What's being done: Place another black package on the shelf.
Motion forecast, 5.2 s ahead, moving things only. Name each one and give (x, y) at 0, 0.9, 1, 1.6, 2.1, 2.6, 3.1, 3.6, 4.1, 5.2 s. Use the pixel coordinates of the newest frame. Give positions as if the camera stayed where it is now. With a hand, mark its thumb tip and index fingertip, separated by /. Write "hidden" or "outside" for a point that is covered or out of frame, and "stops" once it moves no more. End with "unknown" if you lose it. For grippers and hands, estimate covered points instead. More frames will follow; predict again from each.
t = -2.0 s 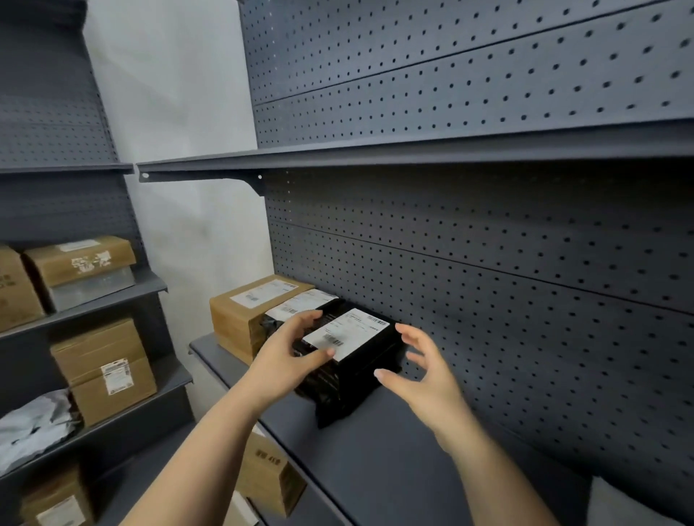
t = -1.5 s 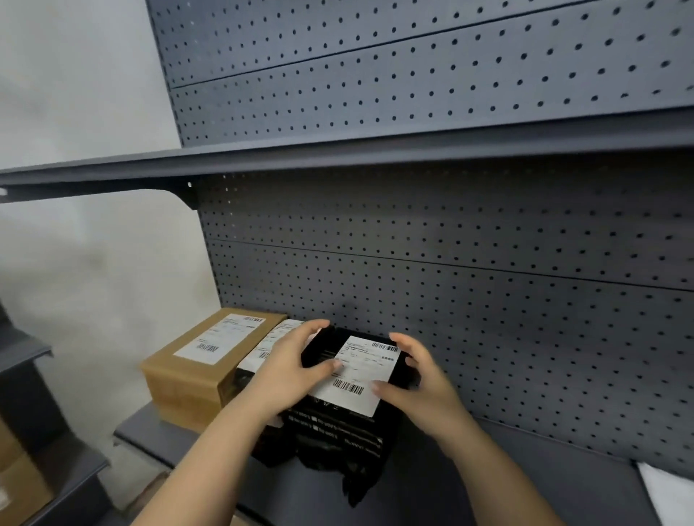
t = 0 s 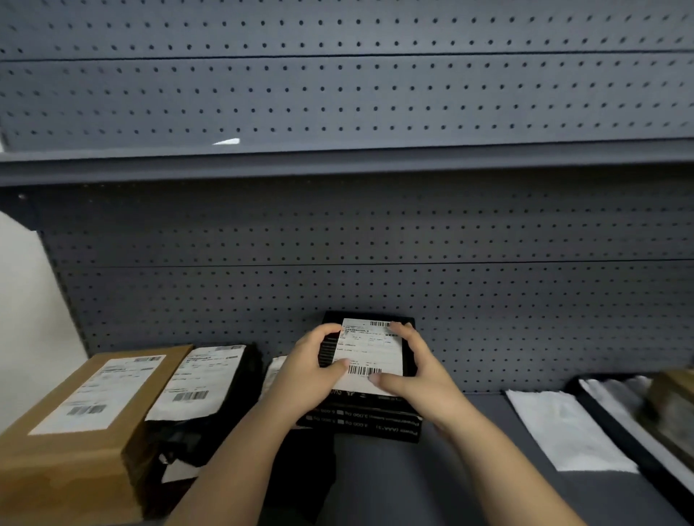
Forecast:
black box with white label: (367, 374) outside outside outside outside outside outside outside outside hidden
left hand: (347, 359)/(345, 325) outside outside outside outside outside outside outside outside outside
right hand: (370, 379)/(383, 326) outside outside outside outside outside outside outside outside outside

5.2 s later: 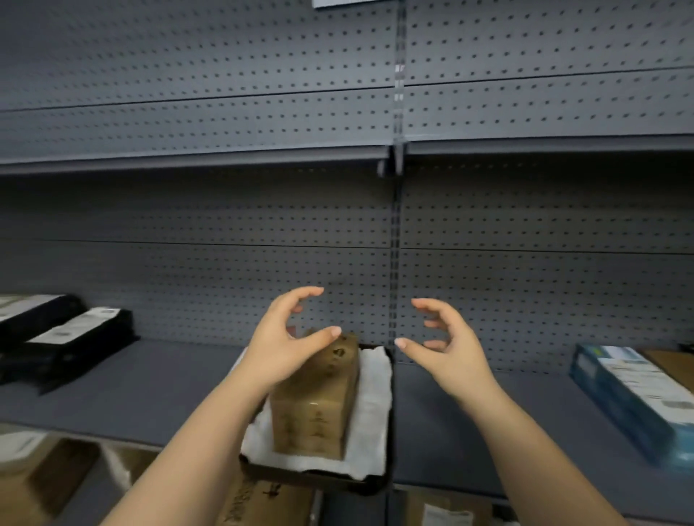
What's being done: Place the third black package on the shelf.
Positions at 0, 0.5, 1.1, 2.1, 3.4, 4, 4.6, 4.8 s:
black plastic mailer with white label: (74, 342) (74, 342) (74, 342) (57, 339) (85, 341) (85, 337) (97, 319) (105, 317)
left hand: (337, 326)/(323, 290) (185, 313)/(171, 281) (50, 314)/(35, 292) (34, 344)/(47, 317) (67, 338)/(81, 321) (63, 336)/(79, 316) (74, 315)/(92, 296) (81, 311)/(101, 292)
right hand: (397, 341)/(412, 304) (236, 318)/(247, 283) (114, 308)/(127, 280) (48, 348)/(64, 329) (60, 348)/(90, 326) (63, 346)/(89, 323) (66, 321)/(97, 299) (72, 318)/(105, 297)

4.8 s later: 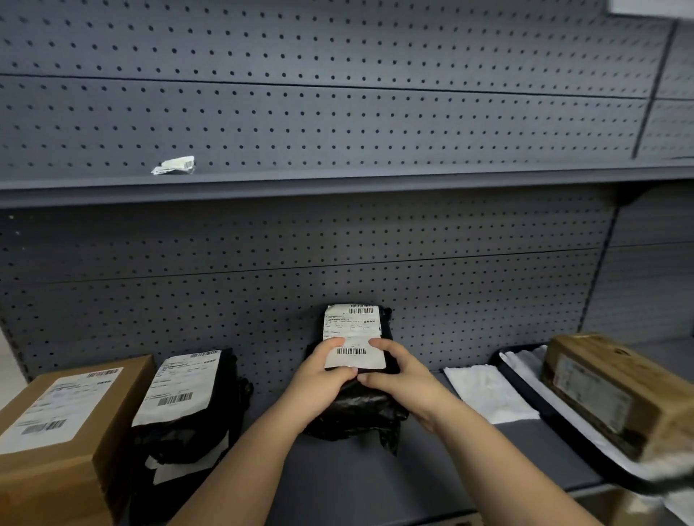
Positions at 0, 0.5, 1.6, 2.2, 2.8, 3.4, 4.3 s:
black plastic mailer with white label: (354, 369) (506, 362) outside outside outside outside outside
left hand: (353, 366)/(346, 336) (497, 356)/(482, 322) outside outside outside outside outside
right hand: (360, 378)/(367, 341) (511, 370)/(513, 332) outside outside outside outside outside

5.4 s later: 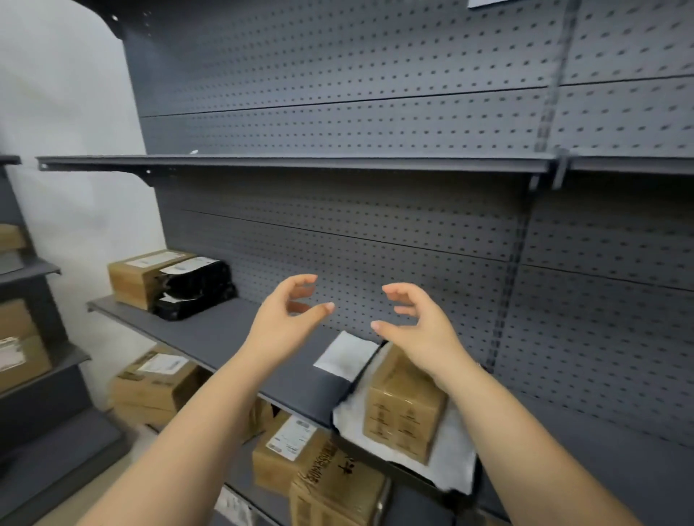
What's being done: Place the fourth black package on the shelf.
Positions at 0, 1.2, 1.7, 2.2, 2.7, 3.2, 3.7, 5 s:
small black plastic parcel with white label: (193, 275) (193, 275) (192, 274) (201, 280) (204, 282) (205, 276) (230, 273) (586, 469)
left hand: (332, 301)/(318, 276) (131, 242)/(130, 232) (174, 258)/(175, 245) (186, 265)/(195, 252) (187, 265)/(199, 257) (185, 259)/(197, 249) (204, 253)/(219, 243) (535, 414)/(572, 389)
right hand: (372, 319)/(383, 288) (182, 262)/(194, 245) (183, 265)/(196, 252) (183, 268)/(203, 256) (180, 270)/(201, 259) (180, 265)/(199, 252) (197, 259)/(222, 246) (545, 441)/(632, 430)

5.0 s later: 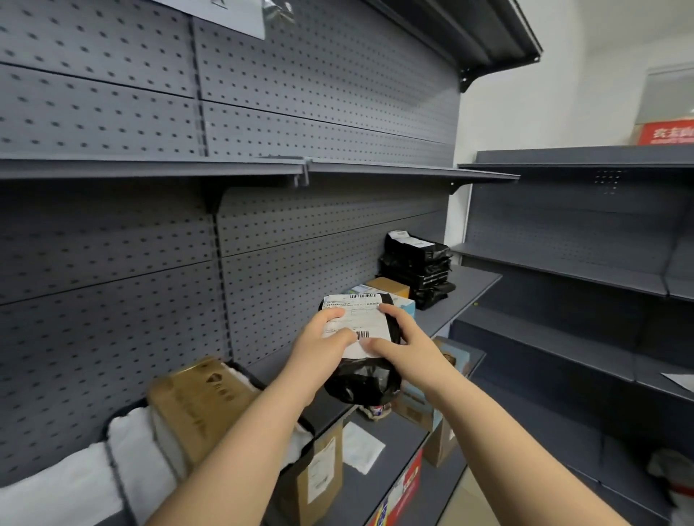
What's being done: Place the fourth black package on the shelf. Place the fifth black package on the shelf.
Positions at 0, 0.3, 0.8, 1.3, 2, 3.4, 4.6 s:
small black plastic parcel with white label: (360, 345) (391, 302) (400, 270) (390, 264) (387, 275) hidden hidden
left hand: (350, 330)/(348, 305) (385, 288)/(380, 271) (400, 259)/(393, 249) (394, 259)/(388, 250) (393, 263)/(382, 254) (228, 343)/(206, 329) unknown
right hand: (366, 337)/(378, 304) (396, 292)/(404, 271) (409, 262)/(410, 248) (403, 259)/(397, 248) (395, 266)/(387, 256) (254, 328)/(248, 293) unknown

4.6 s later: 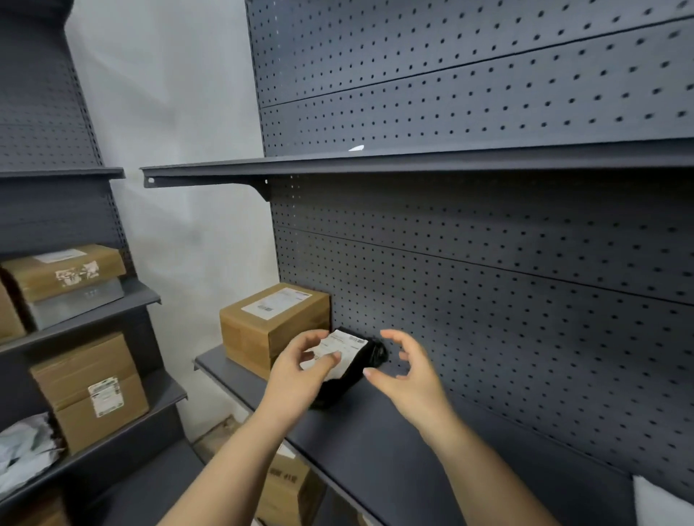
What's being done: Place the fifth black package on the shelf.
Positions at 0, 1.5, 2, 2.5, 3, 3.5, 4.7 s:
flat black plastic parcel with white label: (340, 362) (330, 366) (347, 361) (420, 368) outside hidden hidden
left hand: (336, 353)/(332, 334) (330, 367)/(340, 344) (347, 358)/(359, 332) (416, 355)/(433, 329) outside unknown
right hand: (367, 371)/(377, 334) (314, 374)/(338, 354) (337, 362)/(357, 341) (412, 366)/(439, 347) outside unknown

